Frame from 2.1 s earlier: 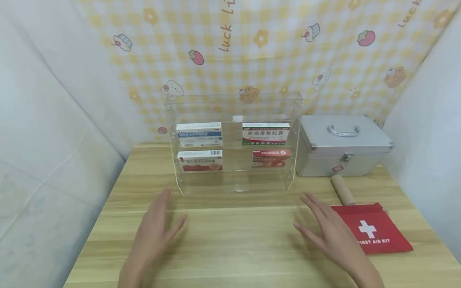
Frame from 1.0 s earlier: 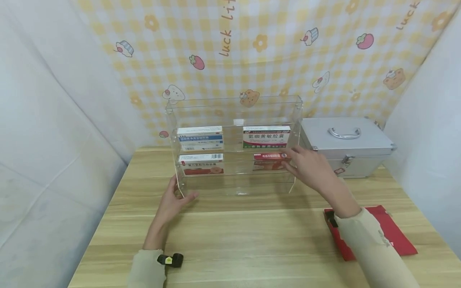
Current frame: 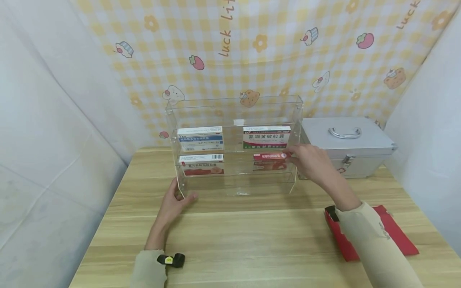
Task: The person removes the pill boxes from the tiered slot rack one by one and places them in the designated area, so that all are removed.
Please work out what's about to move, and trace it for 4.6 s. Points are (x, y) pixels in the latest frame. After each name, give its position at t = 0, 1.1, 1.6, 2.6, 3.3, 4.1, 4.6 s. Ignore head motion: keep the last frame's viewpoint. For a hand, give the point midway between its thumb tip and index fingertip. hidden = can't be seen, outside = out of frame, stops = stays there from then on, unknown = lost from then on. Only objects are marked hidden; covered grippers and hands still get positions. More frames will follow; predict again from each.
small red pill box: (271, 162) (271, 154) (272, 149) (275, 205) (274, 208) stops
right hand: (284, 159) (284, 149) (287, 144) (286, 194) (284, 197) (283, 197) (287, 147)

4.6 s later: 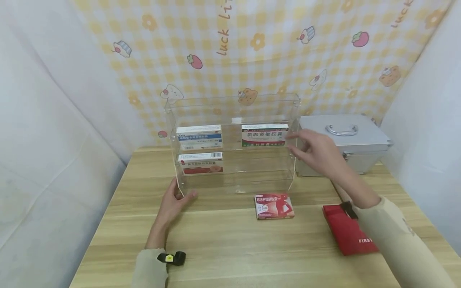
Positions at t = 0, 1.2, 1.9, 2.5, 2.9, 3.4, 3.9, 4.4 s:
white and red pill box: (201, 163) (201, 163) (201, 163) (201, 163) (200, 164) (199, 163) (198, 151) (197, 154)
right hand: (285, 144) (275, 126) (238, 140) (211, 157) (211, 158) (212, 156) (213, 146) (214, 146)

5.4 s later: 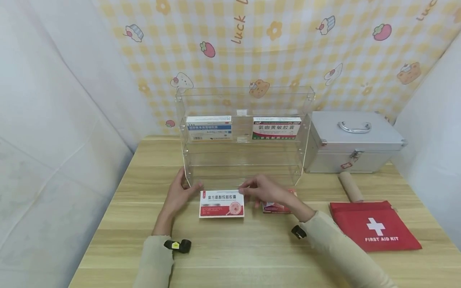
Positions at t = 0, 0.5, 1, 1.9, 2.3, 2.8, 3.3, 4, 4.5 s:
right hand: (237, 193) (237, 192) (236, 192) (277, 142) (295, 119) (294, 117) (290, 123) (294, 122) (295, 119)

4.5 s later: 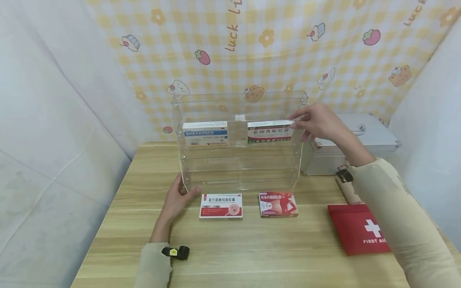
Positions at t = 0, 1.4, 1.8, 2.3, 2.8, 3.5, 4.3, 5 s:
white, green and pink pill box: (271, 132) (279, 159) (282, 217) (283, 232) stops
right hand: (289, 123) (302, 146) (299, 202) (297, 220) (296, 221) (296, 208) (251, 131) (220, 121)

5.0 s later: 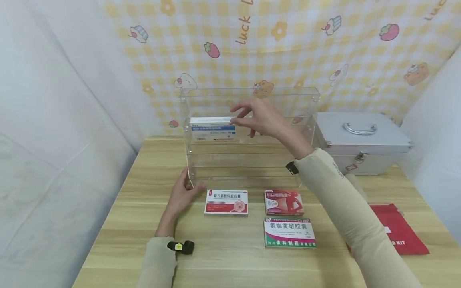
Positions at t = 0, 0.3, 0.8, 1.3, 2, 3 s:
white and blue pill box: (213, 130) (213, 130) (213, 129) (213, 121) (216, 114) (220, 176)
right hand: (228, 117) (226, 120) (226, 121) (228, 113) (233, 105) (239, 161)

